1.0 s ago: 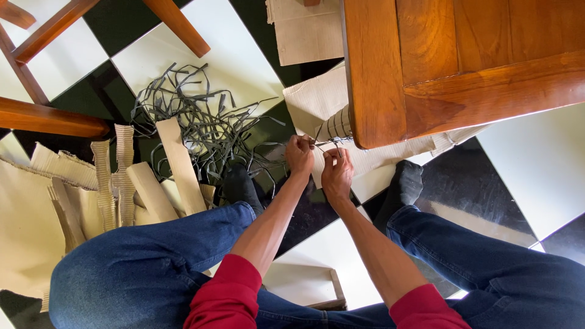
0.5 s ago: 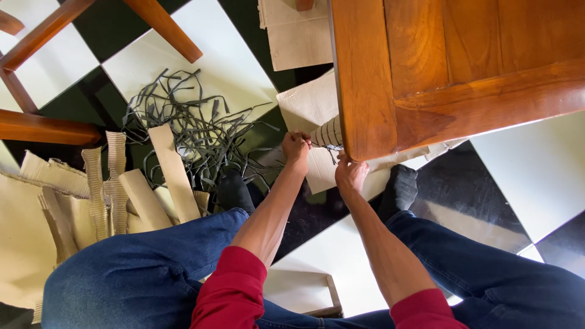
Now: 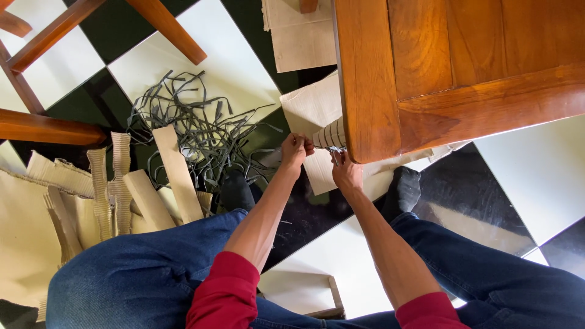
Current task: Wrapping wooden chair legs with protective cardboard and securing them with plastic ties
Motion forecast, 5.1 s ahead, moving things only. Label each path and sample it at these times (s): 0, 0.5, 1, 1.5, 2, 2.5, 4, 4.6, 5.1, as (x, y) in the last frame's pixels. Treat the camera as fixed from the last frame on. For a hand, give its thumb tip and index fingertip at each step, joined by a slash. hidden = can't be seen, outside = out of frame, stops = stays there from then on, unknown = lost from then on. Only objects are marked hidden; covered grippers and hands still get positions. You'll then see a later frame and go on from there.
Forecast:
left hand: (301, 134)/(305, 139) (319, 145)/(317, 146) (320, 149)/(320, 148) (322, 151)/(321, 152) (322, 150)/(319, 152) (321, 152)/(320, 151) (307, 148)/(302, 145) (305, 195)/(300, 183) (322, 215)/(317, 202)
right hand: (336, 152)/(336, 158) (329, 151)/(328, 157) (322, 156)/(320, 160) (325, 154)/(324, 158) (327, 151)/(328, 154) (330, 151)/(329, 155) (342, 174)/(342, 173) (328, 188)/(324, 186) (323, 203)/(320, 201)

